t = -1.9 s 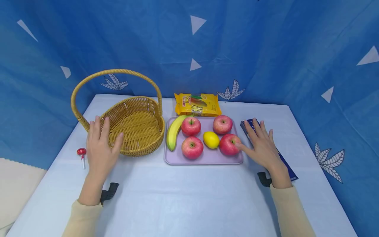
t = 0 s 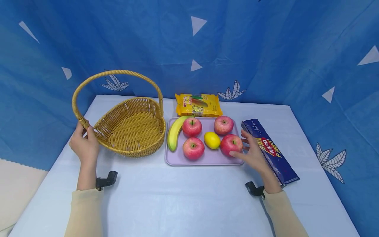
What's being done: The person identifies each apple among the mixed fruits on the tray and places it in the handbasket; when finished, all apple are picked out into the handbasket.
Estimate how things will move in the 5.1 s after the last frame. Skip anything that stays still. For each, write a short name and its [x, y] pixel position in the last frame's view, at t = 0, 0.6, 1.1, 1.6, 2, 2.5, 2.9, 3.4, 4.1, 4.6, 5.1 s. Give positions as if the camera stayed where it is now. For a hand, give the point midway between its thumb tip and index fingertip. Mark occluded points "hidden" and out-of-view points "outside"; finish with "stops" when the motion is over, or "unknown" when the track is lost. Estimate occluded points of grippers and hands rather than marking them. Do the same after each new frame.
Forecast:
red apple: [232, 145] [232, 145] [232, 145] [234, 145] [234, 140] [206, 129] [170, 120] [137, 117] [127, 120] [129, 123] [129, 123]
right hand: [237, 141] [233, 143] [234, 144] [235, 143] [235, 138] [206, 127] [169, 118] [133, 115] [124, 119] [126, 123] [127, 123]

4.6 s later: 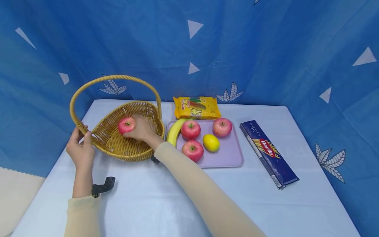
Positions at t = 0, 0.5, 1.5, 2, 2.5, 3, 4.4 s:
right hand: [125, 127] [125, 127] [127, 124] [122, 129] [154, 142] [218, 115] [230, 119]

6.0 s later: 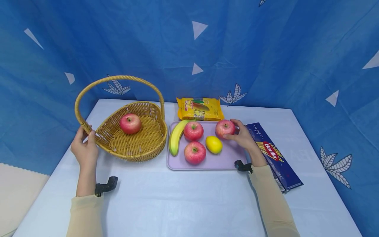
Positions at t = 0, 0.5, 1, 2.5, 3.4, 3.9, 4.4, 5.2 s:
red apple: [226, 130] [226, 130] [227, 125] [149, 124] [133, 135] [130, 135] stops
right hand: [229, 127] [229, 127] [231, 123] [149, 123] [132, 134] [128, 133] [127, 134] [127, 137]

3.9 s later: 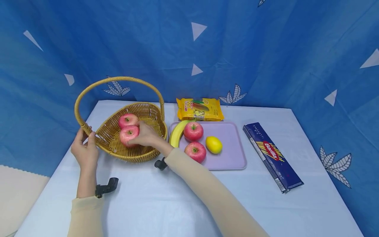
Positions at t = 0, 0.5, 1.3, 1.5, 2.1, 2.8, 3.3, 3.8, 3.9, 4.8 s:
right hand: [128, 134] [127, 135] [127, 137] [125, 137] [124, 130] [156, 139] [189, 140] [198, 144] [197, 144] [194, 149]

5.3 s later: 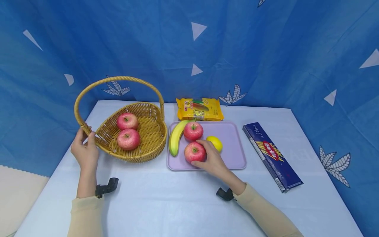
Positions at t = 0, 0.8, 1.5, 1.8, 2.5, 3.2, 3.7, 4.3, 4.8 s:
red apple: [195, 153] [193, 155] [177, 141] [162, 130] [143, 119] [141, 114] [143, 117] stops
right hand: [193, 153] [192, 156] [174, 140] [160, 129] [141, 117] [139, 113] [141, 117] stops

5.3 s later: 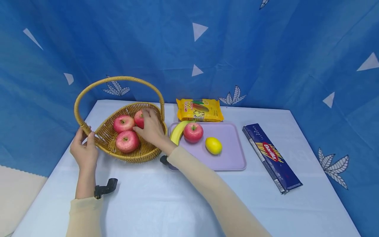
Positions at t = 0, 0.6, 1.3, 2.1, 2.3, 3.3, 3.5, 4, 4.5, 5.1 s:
red apple: [193, 132] [193, 132] [193, 132] [193, 132] [193, 132] [193, 132] [193, 132] [195, 128] [199, 122] [181, 124]
right hand: [136, 119] [157, 136] [198, 117] [195, 125] [194, 126] [193, 131] [193, 131] [194, 126] [197, 119] [180, 122]

